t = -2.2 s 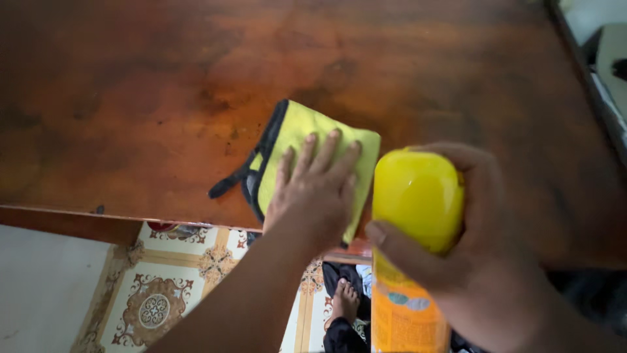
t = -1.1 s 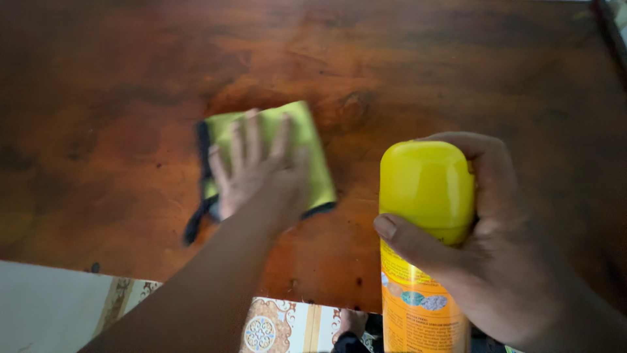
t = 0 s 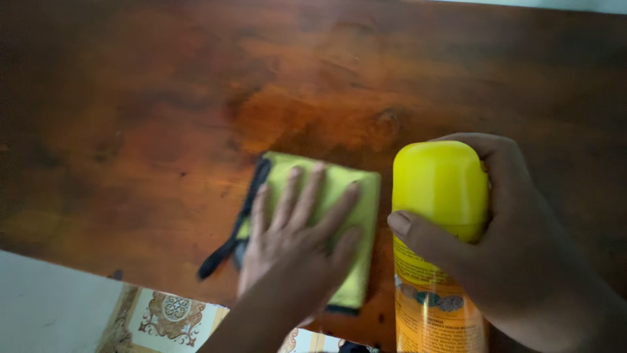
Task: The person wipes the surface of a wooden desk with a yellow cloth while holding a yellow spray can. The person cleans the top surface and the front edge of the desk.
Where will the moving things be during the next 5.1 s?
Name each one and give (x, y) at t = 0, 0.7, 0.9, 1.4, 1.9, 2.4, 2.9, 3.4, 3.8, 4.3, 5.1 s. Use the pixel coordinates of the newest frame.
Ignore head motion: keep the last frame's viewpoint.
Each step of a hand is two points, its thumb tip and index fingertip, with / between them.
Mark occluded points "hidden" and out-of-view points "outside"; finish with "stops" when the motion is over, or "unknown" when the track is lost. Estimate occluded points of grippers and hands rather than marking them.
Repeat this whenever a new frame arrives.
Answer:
yellow cloth with dark trim: (308, 230) (314, 209) (272, 207) (450, 195) (403, 92) (389, 200) (422, 221) (332, 130) (410, 269) (513, 137) (508, 216)
yellow and orange spray can: (440, 247) (446, 255) (464, 270) outside outside outside outside outside outside outside outside
left hand: (355, 233)/(352, 182) (360, 204)/(357, 149) (326, 198)/(322, 140) (521, 212)/(541, 133) (480, 109)/(485, 16) (489, 221)/(508, 125) (508, 245)/(521, 149) (410, 116)/(385, 48) (522, 291)/(543, 186) (583, 186)/(621, 84) (573, 269)/outside
right hand: (395, 222)/(430, 156) (405, 222)/(441, 157) (433, 239)/(471, 168) (606, 276)/outside (623, 296)/outside (584, 318)/outside (574, 331)/outside outside outside outside outside

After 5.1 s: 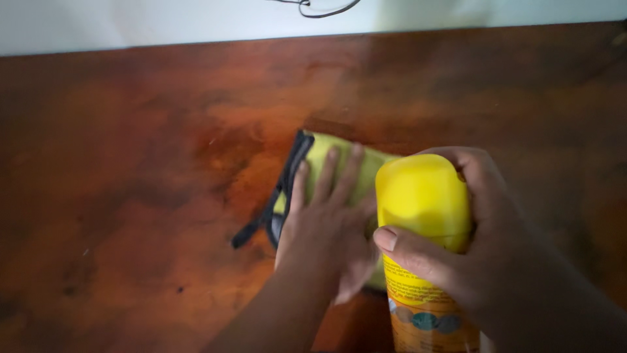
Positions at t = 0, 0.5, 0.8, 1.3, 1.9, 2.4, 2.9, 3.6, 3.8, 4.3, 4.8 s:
yellow cloth with dark trim: (338, 208) (261, 179) (309, 229) (308, 171) (252, 160) (242, 244) (319, 205) (324, 218) (279, 331) (261, 213) (164, 307)
yellow and orange spray can: (428, 264) (432, 278) (415, 263) (430, 275) (420, 272) (415, 282) (419, 294) (425, 313) (427, 324) outside (435, 352)
left hand: (376, 224)/(380, 169) (308, 166)/(285, 128) (366, 228)/(359, 167) (350, 170)/(336, 126) (307, 148)/(286, 105) (301, 238)/(284, 178) (368, 204)/(355, 147) (367, 222)/(361, 165) (345, 319)/(331, 257) (307, 204)/(286, 154) (227, 287)/(204, 224)
right hand: (387, 241)/(411, 179) (382, 244)/(407, 182) (383, 248)/(404, 188) (371, 234)/(397, 170) (388, 249)/(414, 188) (361, 256)/(396, 195) (371, 258)/(403, 192) (385, 284)/(410, 215) (380, 289)/(416, 223) (387, 328)/(412, 249) (393, 319)/(421, 249)

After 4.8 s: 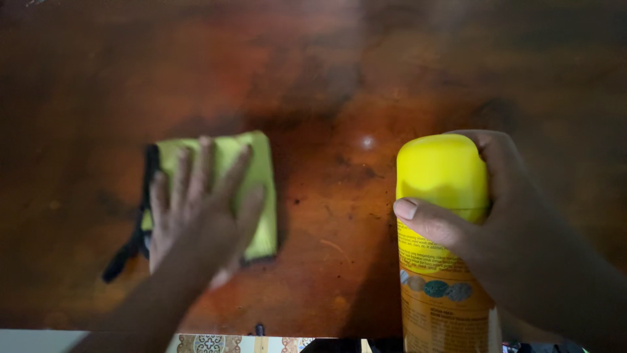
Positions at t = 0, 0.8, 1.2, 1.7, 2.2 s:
yellow cloth with dark trim: (210, 199) (211, 154) (355, 173) (240, 143) (299, 244)
yellow and orange spray can: (444, 241) (444, 228) (453, 226) (459, 230) (458, 241)
left hand: (266, 187)/(247, 138) (272, 141)/(252, 94) (403, 178)/(399, 119) (295, 129)/(270, 86) (358, 245)/(346, 181)
right hand: (412, 210)/(438, 165) (409, 200)/(440, 144) (422, 196)/(447, 147) (420, 202)/(449, 150) (424, 212)/(445, 156)

